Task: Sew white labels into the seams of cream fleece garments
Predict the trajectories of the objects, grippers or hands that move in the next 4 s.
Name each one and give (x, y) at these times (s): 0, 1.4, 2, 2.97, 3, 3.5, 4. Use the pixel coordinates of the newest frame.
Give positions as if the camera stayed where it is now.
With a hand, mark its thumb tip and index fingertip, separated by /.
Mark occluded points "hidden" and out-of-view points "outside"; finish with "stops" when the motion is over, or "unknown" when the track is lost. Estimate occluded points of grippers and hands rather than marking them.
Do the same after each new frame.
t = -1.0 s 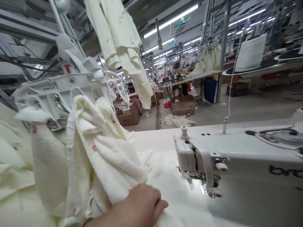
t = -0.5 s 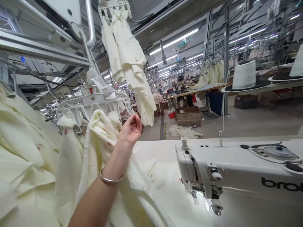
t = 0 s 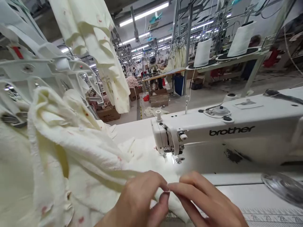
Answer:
cream fleece garment: (90, 164) (109, 161) (116, 162) (118, 164) (118, 164) (118, 163) (115, 157)
small white label: (168, 191) (159, 171) (169, 172) (172, 170) (172, 171) (172, 172) (168, 161)
left hand: (164, 199)/(167, 188) (157, 166)/(159, 167) (167, 169)/(167, 173) (170, 190)/(174, 175) (170, 192)/(174, 176) (167, 195)/(174, 178) (162, 180)/(167, 168)
right hand: (179, 192)/(166, 187) (182, 194)/(174, 187) (179, 187)/(176, 176) (179, 187)/(176, 176) (179, 187)/(176, 176) (181, 181)/(177, 175) (182, 167)/(169, 160)

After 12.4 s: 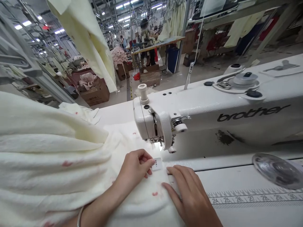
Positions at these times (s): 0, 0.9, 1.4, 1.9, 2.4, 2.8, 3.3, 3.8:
cream fleece garment: (80, 167) (83, 167) (81, 168) (82, 167) (83, 159) (82, 160) (83, 160) (83, 158)
small white label: (157, 165) (158, 162) (157, 162) (157, 162) (154, 149) (153, 148) (152, 148) hidden
left hand: (155, 159)/(153, 164) (150, 158)/(150, 156) (153, 184)/(158, 167) (153, 184)/(159, 167) (150, 171)/(154, 156) (148, 169)/(152, 155) (147, 167)/(152, 155) (145, 158)/(150, 149)
right hand: (168, 182)/(166, 170) (169, 180)/(162, 167) (168, 180)/(162, 167) (171, 178)/(164, 167) (172, 150)/(160, 148) (168, 161)/(155, 151) (170, 163)/(155, 151) (187, 173)/(164, 155)

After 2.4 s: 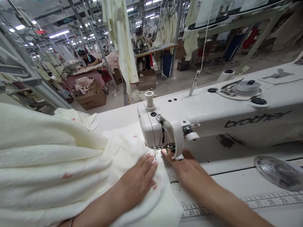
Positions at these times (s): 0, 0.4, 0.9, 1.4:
left hand: (155, 180)/(158, 164) (152, 178)/(156, 162) (151, 175)/(156, 162) (149, 166)/(153, 156)
right hand: (176, 156)/(163, 154) (172, 168)/(159, 158) (175, 170)/(158, 158) (193, 180)/(168, 162)

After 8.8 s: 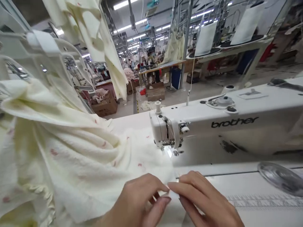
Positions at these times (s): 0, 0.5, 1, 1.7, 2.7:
cream fleece garment: (85, 161) (85, 161) (95, 155) (106, 157) (106, 159)
small white label: (172, 194) (164, 195) (159, 162) (166, 164) (167, 162)
left hand: (168, 201)/(170, 195) (166, 190)/(159, 194) (154, 158)/(154, 162) (163, 159)/(162, 162) (160, 161)/(160, 161)

